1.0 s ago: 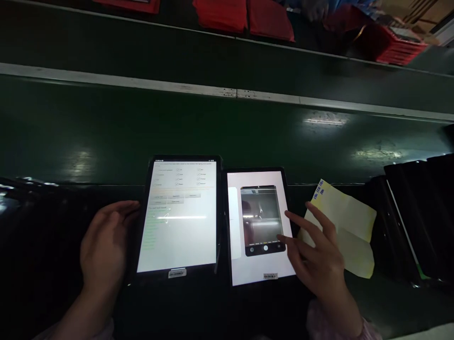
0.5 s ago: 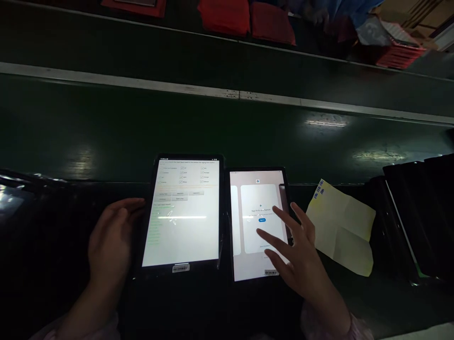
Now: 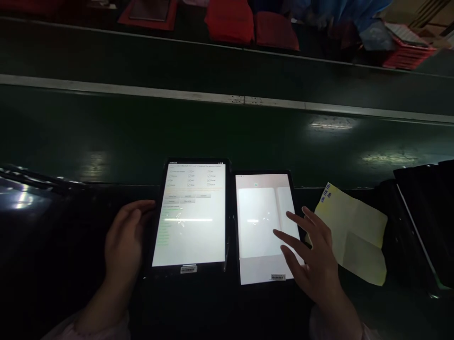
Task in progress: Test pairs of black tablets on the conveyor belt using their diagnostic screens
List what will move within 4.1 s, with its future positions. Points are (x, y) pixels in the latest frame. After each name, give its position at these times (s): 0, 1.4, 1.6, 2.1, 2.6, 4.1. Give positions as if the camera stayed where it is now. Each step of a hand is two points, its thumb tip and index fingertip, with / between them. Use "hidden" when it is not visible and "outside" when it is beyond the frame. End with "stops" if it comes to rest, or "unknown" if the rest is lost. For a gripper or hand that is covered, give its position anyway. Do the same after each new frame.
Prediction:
left hand: (143, 207)/(148, 204) (136, 209)/(141, 207) (138, 209)/(141, 208) (175, 251)/(151, 199) (175, 245)/(142, 198) (159, 249)/(156, 205)
right hand: (286, 239)/(276, 233) (292, 236)/(277, 227) (294, 237)/(279, 231) (290, 247)/(274, 246) (279, 271)/(266, 283) (272, 275)/(254, 276)

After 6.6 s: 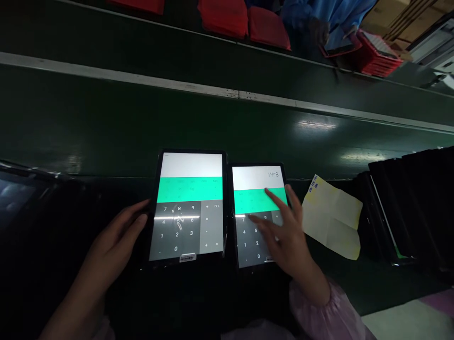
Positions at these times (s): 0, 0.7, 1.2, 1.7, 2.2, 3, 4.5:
left hand: (147, 211)/(148, 202) (148, 198)/(150, 185) (152, 194)/(156, 178) (150, 199)/(154, 177) (163, 203)/(157, 177) (155, 200)/(155, 177) (164, 174)/(161, 156)
right hand: (262, 219)/(250, 215) (286, 203)/(273, 201) (204, 195)/(200, 191) (212, 190)/(205, 188) (195, 203)/(187, 201) (218, 191)/(208, 188) (352, 312)/(289, 298)

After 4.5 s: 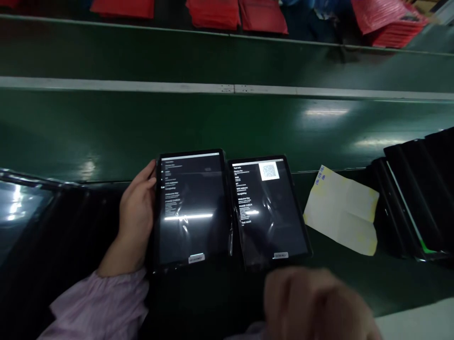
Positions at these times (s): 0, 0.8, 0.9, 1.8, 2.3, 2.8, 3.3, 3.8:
left hand: (160, 176)/(156, 159) (154, 179)/(153, 160) (154, 179)/(153, 160) (155, 170)/(154, 156) (156, 165)/(156, 154) (155, 169)/(155, 155) (160, 165)/(154, 151) (157, 175)/(159, 152)
right hand: (352, 321)/(283, 302) (271, 200)/(262, 190) (275, 199)/(265, 189) (264, 179)/(257, 172) (275, 197)/(260, 194) (265, 202)/(253, 189) (264, 200)/(253, 189) (271, 198)/(262, 187)

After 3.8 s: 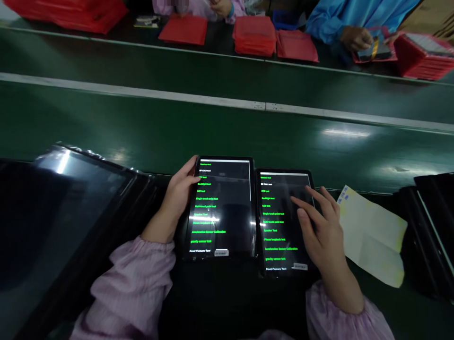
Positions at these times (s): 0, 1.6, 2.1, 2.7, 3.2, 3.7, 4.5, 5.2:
black tablet with protective film: hidden (25, 272) outside (315, 245) (299, 223) (297, 221) (302, 220) (290, 222)
black tablet with protective film: hidden hidden hidden (181, 232) (226, 214) (225, 215) (219, 214) (211, 210)
right hand: (299, 210)/(289, 198) outside/(119, 226) unknown

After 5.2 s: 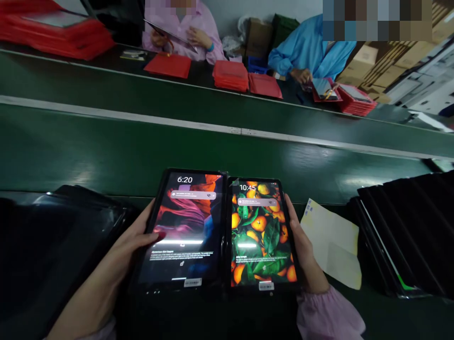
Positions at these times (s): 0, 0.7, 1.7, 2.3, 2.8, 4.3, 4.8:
left hand: (164, 223)/(160, 195) (152, 213)/(165, 202) (169, 259)/(141, 217) (181, 249)/(141, 221) (177, 261)/(146, 216) (168, 223)/(144, 202) (168, 256)/(140, 215)
right hand: (290, 215)/(281, 193) (292, 224)/(285, 205) (289, 251)/(272, 250) (289, 250)/(271, 249) (288, 252)/(272, 252) (289, 250)/(272, 249) (288, 249)/(271, 247)

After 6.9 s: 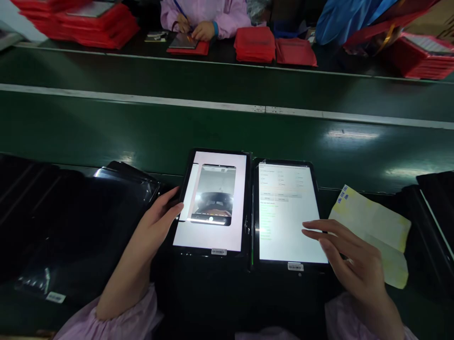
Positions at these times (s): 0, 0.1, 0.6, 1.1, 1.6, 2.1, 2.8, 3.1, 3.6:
left hand: (181, 201)/(177, 187) (183, 200)/(180, 187) (180, 200)/(175, 187) (183, 201)/(179, 188) (192, 230)/(170, 195) (201, 215)/(167, 189) (196, 233)/(174, 193) (205, 225)/(176, 189) (181, 214)/(169, 196)
right hand: (317, 236)/(300, 233) (316, 236)/(299, 233) (319, 236)/(301, 232) (318, 235)/(299, 234) (297, 255)/(298, 284) (312, 246)/(290, 244) (284, 263)/(267, 256) (287, 259)/(271, 252) (277, 256)/(267, 258)

